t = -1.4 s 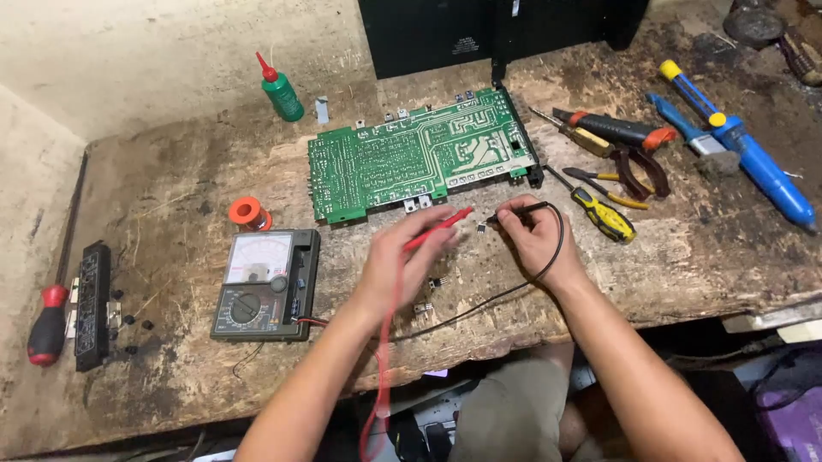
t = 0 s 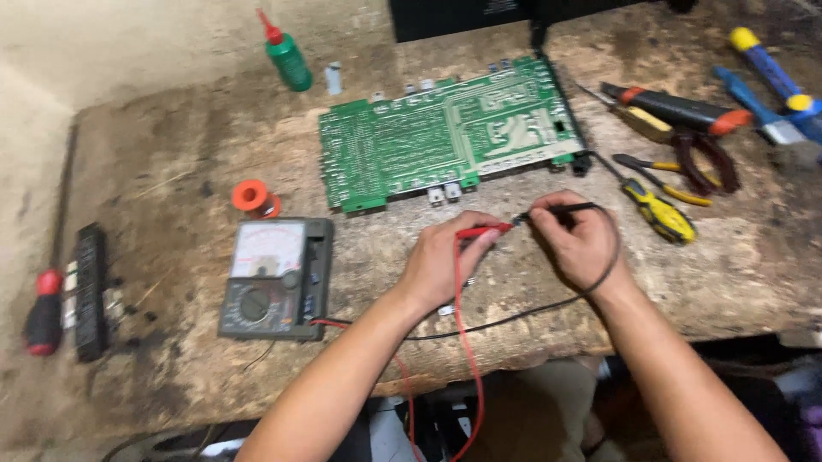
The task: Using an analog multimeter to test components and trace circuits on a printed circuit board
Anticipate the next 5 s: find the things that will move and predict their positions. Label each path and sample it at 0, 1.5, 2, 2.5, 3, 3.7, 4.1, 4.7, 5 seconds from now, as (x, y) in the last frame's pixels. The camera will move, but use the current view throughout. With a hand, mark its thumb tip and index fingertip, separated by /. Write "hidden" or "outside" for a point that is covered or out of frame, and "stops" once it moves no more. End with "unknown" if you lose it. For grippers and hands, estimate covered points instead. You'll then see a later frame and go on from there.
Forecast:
red multimeter probe: (484, 231) (483, 224) (482, 224) (482, 224) (480, 225) (483, 223) (482, 223) (483, 224) (457, 222)
black multimeter probe: (552, 210) (562, 215) (561, 217) (563, 216) (560, 216) (561, 216) (559, 217) (560, 217) (573, 214)
left hand: (495, 237)/(502, 226) (495, 230)/(501, 217) (494, 230)/(500, 217) (494, 227)/(501, 218) (491, 231)/(497, 218) (494, 230)/(498, 217) (493, 229)/(498, 214) (492, 228)/(497, 216) (468, 219)/(476, 210)

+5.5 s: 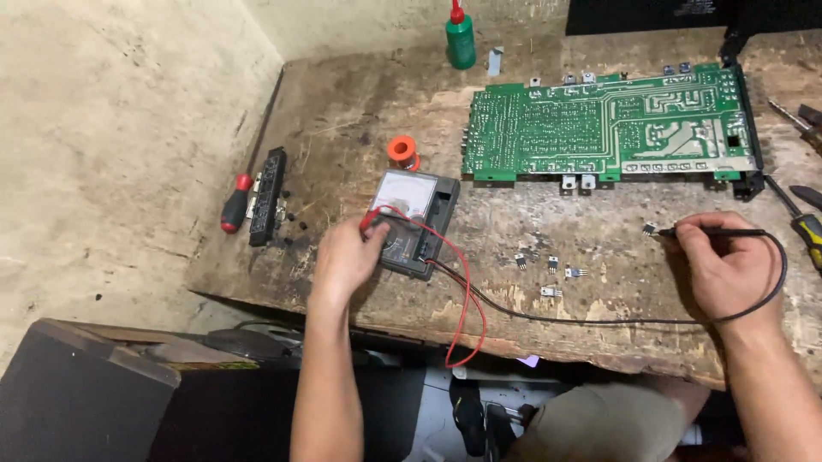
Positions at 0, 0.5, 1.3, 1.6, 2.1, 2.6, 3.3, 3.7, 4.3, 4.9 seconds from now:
red multimeter probe: (370, 218) (382, 216) (381, 214) (561, 185) (619, 196) (623, 201) (624, 198) (627, 197) (597, 180) (554, 163)
black multimeter probe: (710, 232) (710, 231) (714, 232) (710, 231) (706, 232) (710, 232) (721, 234) (716, 230) (636, 192) (595, 159)
left hand: (387, 227)/(379, 243) (392, 233)/(385, 236) (389, 219)/(380, 215) (589, 181)/(601, 178) (640, 211)/(645, 205) (640, 217)/(648, 213) (641, 209)/(645, 205) (639, 211)/(646, 208) (630, 178)/(661, 160) (580, 148)/(600, 143)
right hand: (686, 225)/(684, 230) (685, 224)/(684, 227) (686, 228)/(683, 224) (681, 230)/(678, 228) (676, 230)/(672, 226) (672, 228)/(666, 227) (688, 231)/(685, 229) (687, 226)/(682, 225) (634, 206)/(641, 211) outside

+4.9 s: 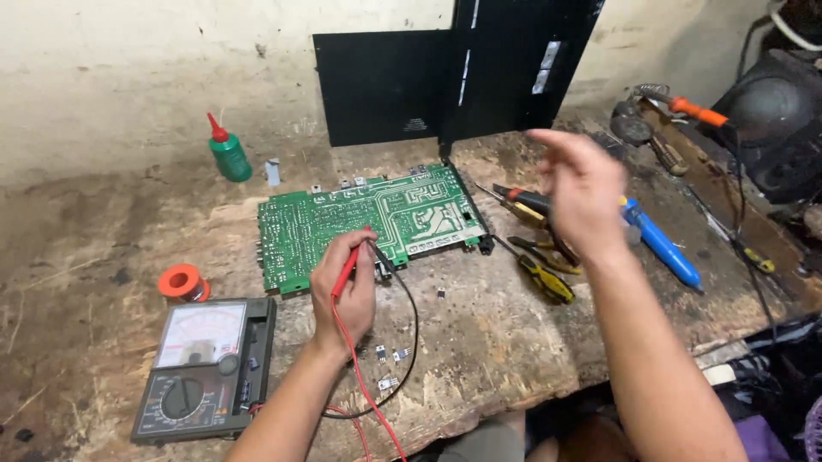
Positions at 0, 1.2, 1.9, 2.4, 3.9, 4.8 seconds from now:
red multimeter probe: (348, 267) (402, 292) (406, 302) (403, 296) (405, 303) (410, 313)
black multimeter probe: (380, 255) (417, 271) (416, 278) (415, 275) (419, 282) (448, 295)
left hand: (365, 248)/(379, 241) (417, 274)/(416, 267) (422, 288)/(425, 278) (418, 284)/(423, 274) (423, 292)/(426, 283) (438, 293)/(445, 282)
right hand: (566, 166)/(531, 130) (421, 270)/(427, 268) (508, 260)/(505, 248) (509, 258)/(503, 257) (502, 259)/(515, 249) (425, 306)/(418, 266)

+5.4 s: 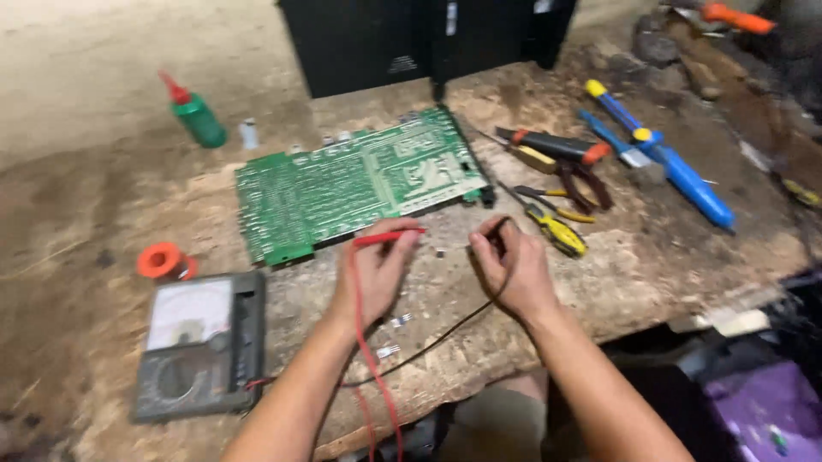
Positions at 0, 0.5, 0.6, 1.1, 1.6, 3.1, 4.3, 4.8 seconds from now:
red multimeter probe: (387, 236) (404, 239) stops
black multimeter probe: (492, 235) (480, 244) stops
left hand: (413, 233)/(421, 225) (424, 251)/(431, 243) stops
right hand: (474, 238)/(483, 235) (455, 250)/(453, 244) stops

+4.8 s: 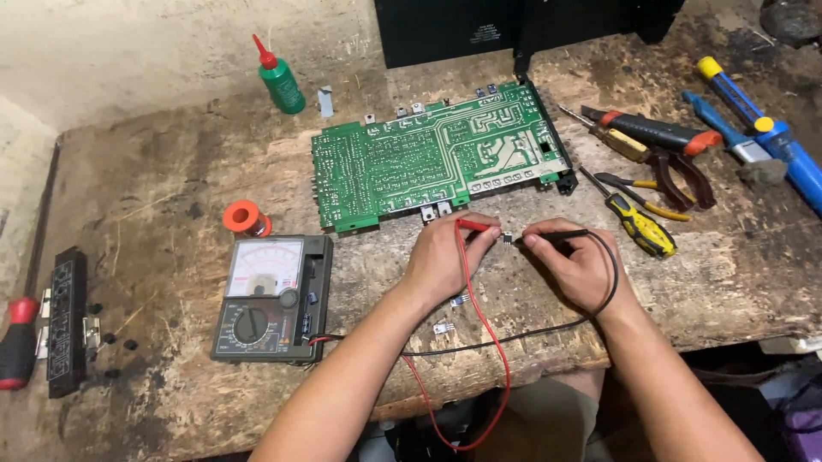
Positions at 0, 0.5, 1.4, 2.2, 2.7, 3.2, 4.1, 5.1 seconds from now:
red multimeter probe: (477, 226) (476, 225) (475, 227) (462, 262) (466, 241) (461, 228) (454, 218) (477, 237)
black multimeter probe: (554, 235) (553, 235) (554, 234) (511, 246) (517, 242) (521, 227) (548, 205) (550, 213)
left hand: (493, 233)/(497, 228) (491, 231)/(498, 227) (495, 238)/(503, 233) (490, 242)/(502, 228) (514, 241)/(516, 238) (502, 222)/(507, 213) (483, 223)/(485, 213) (500, 248)/(504, 239)
right hand: (528, 238)/(525, 231) (529, 238)/(525, 232) (527, 236)/(525, 229) (509, 261)/(512, 253) (529, 254)/(528, 265) (574, 234)/(547, 224) (523, 214)/(523, 207) (520, 220)/(518, 218)

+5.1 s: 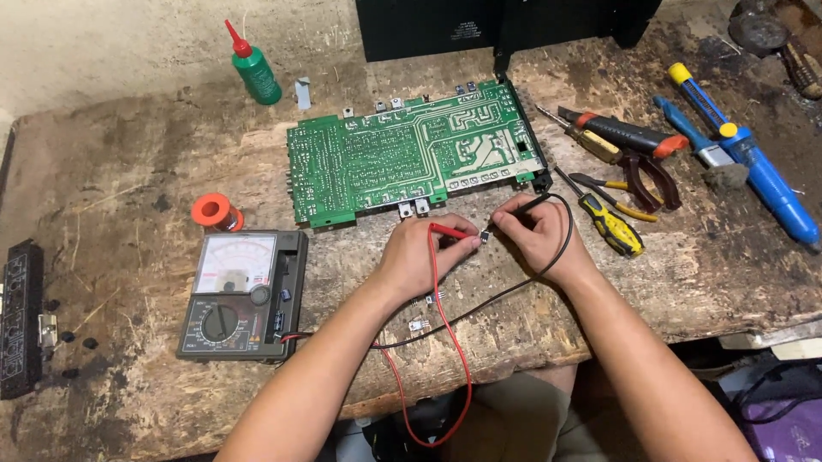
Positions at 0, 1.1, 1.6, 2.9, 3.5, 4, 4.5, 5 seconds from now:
red multimeter probe: (452, 232) (448, 230) (453, 231) (166, 225) (142, 269) stops
black multimeter probe: (524, 209) (526, 210) (509, 210) (198, 199) (171, 208) stops
green circuit board: (415, 155) (415, 155) (415, 155) (415, 155) (400, 162) (406, 157) (404, 156) (433, 151)
blue-handled brush: (700, 141) (700, 141) (700, 141) (702, 140) (514, 104) (467, 126) (465, 112) (485, 100)
left hand: (475, 243)/(479, 235) (472, 241)/(476, 232) (481, 239)/(482, 219) (169, 217)/(131, 198) (321, 192)/(294, 142) (317, 198)/(304, 191) (297, 207)/(290, 186) (322, 221)/(316, 160)
right hand: (495, 215)/(494, 213) (495, 222)/(495, 224) (493, 217)/(497, 226) (690, 161)/(732, 147) (458, 140)/(488, 86) (450, 161)/(462, 152) (464, 159)/(465, 133) (486, 124)/(492, 111)

